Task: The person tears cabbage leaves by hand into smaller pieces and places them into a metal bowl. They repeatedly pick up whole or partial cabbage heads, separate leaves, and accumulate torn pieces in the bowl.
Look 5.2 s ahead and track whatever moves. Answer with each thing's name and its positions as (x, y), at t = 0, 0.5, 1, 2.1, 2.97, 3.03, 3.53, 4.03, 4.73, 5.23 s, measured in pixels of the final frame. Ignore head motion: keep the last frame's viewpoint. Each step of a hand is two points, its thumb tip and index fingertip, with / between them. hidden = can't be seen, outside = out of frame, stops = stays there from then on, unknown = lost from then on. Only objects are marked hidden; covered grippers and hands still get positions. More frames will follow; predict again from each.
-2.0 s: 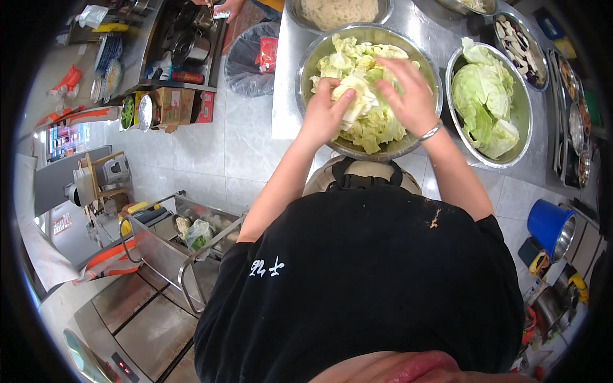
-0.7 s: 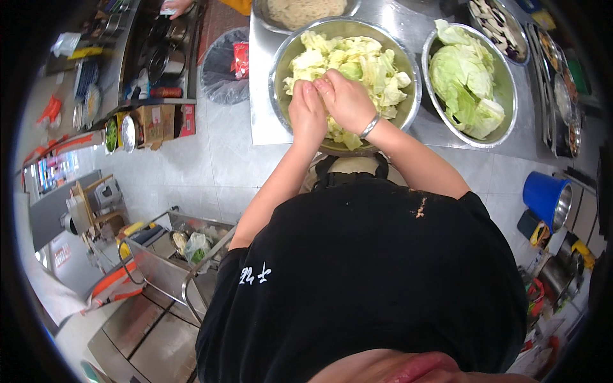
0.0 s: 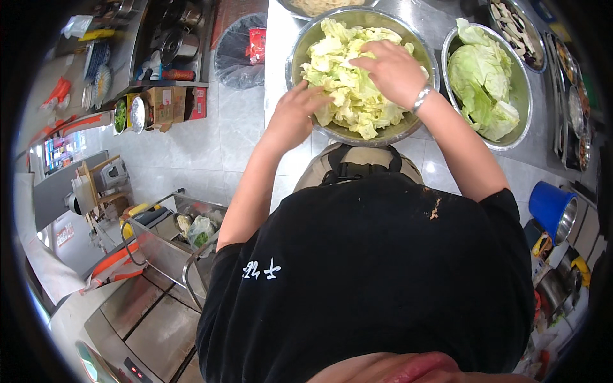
yellow-green cabbage leaf clump: hidden hidden (353, 82) (332, 77) (350, 62) (350, 62) (350, 69) (357, 74) (350, 79) (341, 72)
left hand: (310, 115)/(328, 96) (326, 86)/(326, 82) (344, 79)/(345, 79) (329, 74)/(324, 70) (348, 64)/(335, 58) (352, 63)/(339, 57) (353, 70)/(336, 62) (366, 80)/(354, 66) (338, 81)/(340, 81) (335, 72)/(338, 77)
right hand: (372, 74)/(361, 63) (383, 53)/(386, 38) (352, 65)/(351, 68) (342, 77)/(354, 83) (353, 69)/(362, 68) (358, 64)/(362, 66) (362, 67)/(362, 71) (361, 61)/(367, 61) (352, 51)/(359, 57) (344, 64)/(350, 65)

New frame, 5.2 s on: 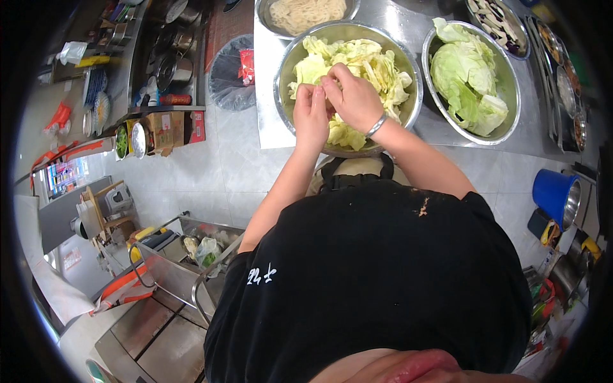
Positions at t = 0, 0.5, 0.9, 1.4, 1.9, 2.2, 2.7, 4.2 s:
yellow-green cabbage leaf clump: (325, 88) (327, 109) hidden hidden hidden hidden hidden hidden
small torn cabbage piece: hidden hidden hidden (316, 47) (318, 40) (320, 64) hidden hidden
left hand: (319, 89)/(322, 93) (314, 103)/(322, 108) (314, 88)/(302, 74) (328, 87)/(323, 66) (322, 110)/(310, 82) (321, 73)/(302, 58) (334, 99)/(314, 68) (340, 114)/(331, 84)
right hand: (326, 80)/(332, 80) (332, 99)/(331, 99) (366, 88)/(367, 71) (367, 51)/(362, 40) (325, 46)/(319, 33) (337, 63)/(322, 50) (386, 80)/(379, 61) (481, 118)/(499, 107)

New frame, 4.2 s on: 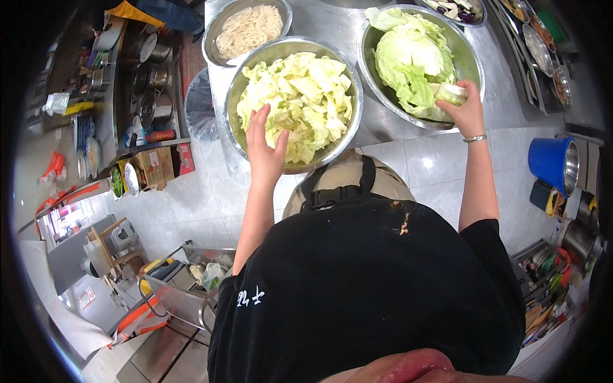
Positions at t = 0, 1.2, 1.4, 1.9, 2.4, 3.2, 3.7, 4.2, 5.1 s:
cut cabbage wedge: (443, 103) (443, 103) (443, 103) (443, 103) (443, 103) (443, 103) (443, 103) (434, 93) (461, 84)
green outer cabbage leaf: (450, 93) (314, 100) (306, 109) (284, 95) (276, 110) (287, 105) (280, 94) (301, 93) hidden
left hand: (283, 133)/(267, 107) (304, 104)/(296, 97) (289, 107)/(284, 104) (309, 117)/(309, 103) (305, 127)/(304, 127) (278, 97)/(280, 102) (288, 114)/(259, 92) (284, 119)/(257, 94) (314, 119)/(290, 89)
right hand: (439, 101)/(458, 85) (311, 90)/(302, 78) (305, 82)/(306, 72) (269, 91)/(280, 81) (265, 118)/(277, 105) (279, 92)/(282, 91) (280, 84)/(291, 80) (425, 87)/(445, 62) (489, 78)/(485, 68)

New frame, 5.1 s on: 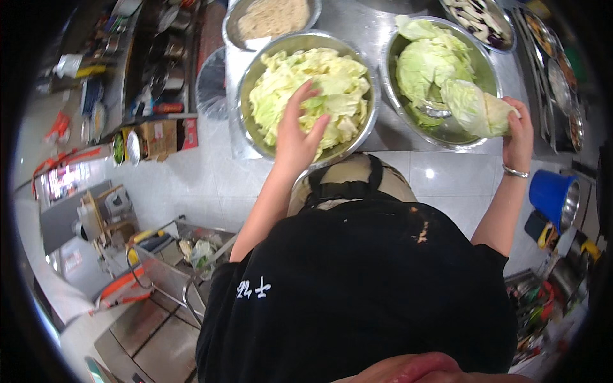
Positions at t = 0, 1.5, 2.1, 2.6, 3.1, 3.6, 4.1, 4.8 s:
cut cabbage wedge: (479, 109) (394, 67) (455, 111) (444, 112) stops
pale inner cabbage chunk: hidden (304, 108) (254, 106) (315, 118) (298, 122) (281, 115) (296, 120) (260, 123)
left hand: (327, 119)/(308, 84) (295, 132)/(284, 82) (249, 128)/(236, 95) (305, 132)/(299, 99) (297, 123)/(285, 109) (278, 113)/(267, 105) (283, 113)/(282, 113) (245, 112)/(243, 108)
right hand: (508, 108)/(506, 98) (424, 79)/(420, 37) (474, 127)/(475, 89) (344, 115)/(337, 78) (317, 55)/(321, 73) (286, 88)/(289, 82) (286, 100)/(295, 107) (300, 91)/(319, 91)

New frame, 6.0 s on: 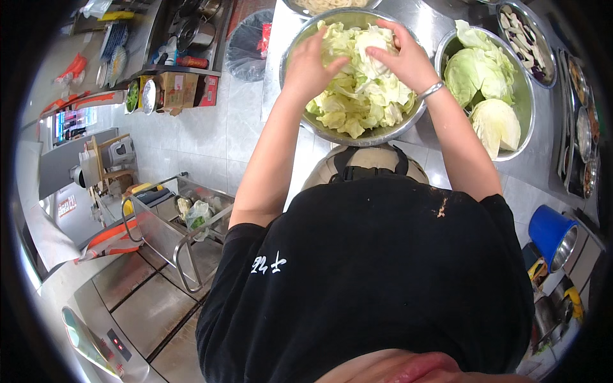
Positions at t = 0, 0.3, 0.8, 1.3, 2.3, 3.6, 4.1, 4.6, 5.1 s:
pale inner cabbage chunk: (374, 46) (361, 56) (348, 75) hidden hidden hidden hidden hidden hidden
left hand: (343, 57)/(322, 32) (359, 52)/(348, 36) (337, 53)/(340, 63) (327, 53)/(309, 33) (346, 66)/(331, 35) (446, 129)/(453, 95) (473, 148)/(472, 104) (475, 150)/(494, 105) (478, 131)/(504, 95)
right hand: (366, 50)/(378, 25) (359, 69)/(363, 40) (343, 59)/(346, 60) (359, 31)/(354, 12) (489, 111)/(510, 84) (513, 130)/(509, 124) (507, 135)/(505, 125) (496, 138)/(500, 122) (522, 150)/(523, 123)

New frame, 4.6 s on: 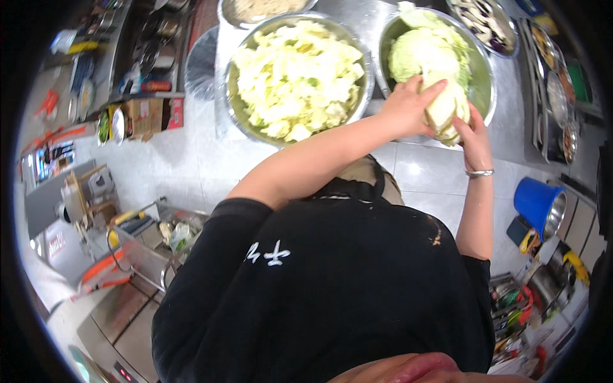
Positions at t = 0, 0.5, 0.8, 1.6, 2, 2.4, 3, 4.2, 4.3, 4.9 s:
cut cabbage wedge: (444, 107) (446, 97) (433, 85) (434, 99) stops
stack of large cabbage leaves: hidden (478, 115) (485, 102) (357, 63) (315, 84) (302, 72) (277, 58) (285, 87) (286, 85) (242, 92)
left hand: (432, 136)/(446, 84) (432, 115)/(454, 72) (424, 107)/(432, 66) (339, 69)/(325, 50) (290, 88)/(283, 76) (253, 76)/(262, 69) (276, 83)/(265, 67) (276, 91)/(267, 73) (278, 93)/(269, 76) (235, 94)/(233, 82)
right hand: (453, 118)/(457, 101) (483, 126)/(482, 97) (505, 122)/(502, 104) (364, 59)/(355, 33) (319, 68)/(318, 62) (328, 48)/(326, 51) (266, 73)/(313, 15) (278, 62)/(287, 52) (283, 59)/(286, 61) (327, 10)/(330, 17)

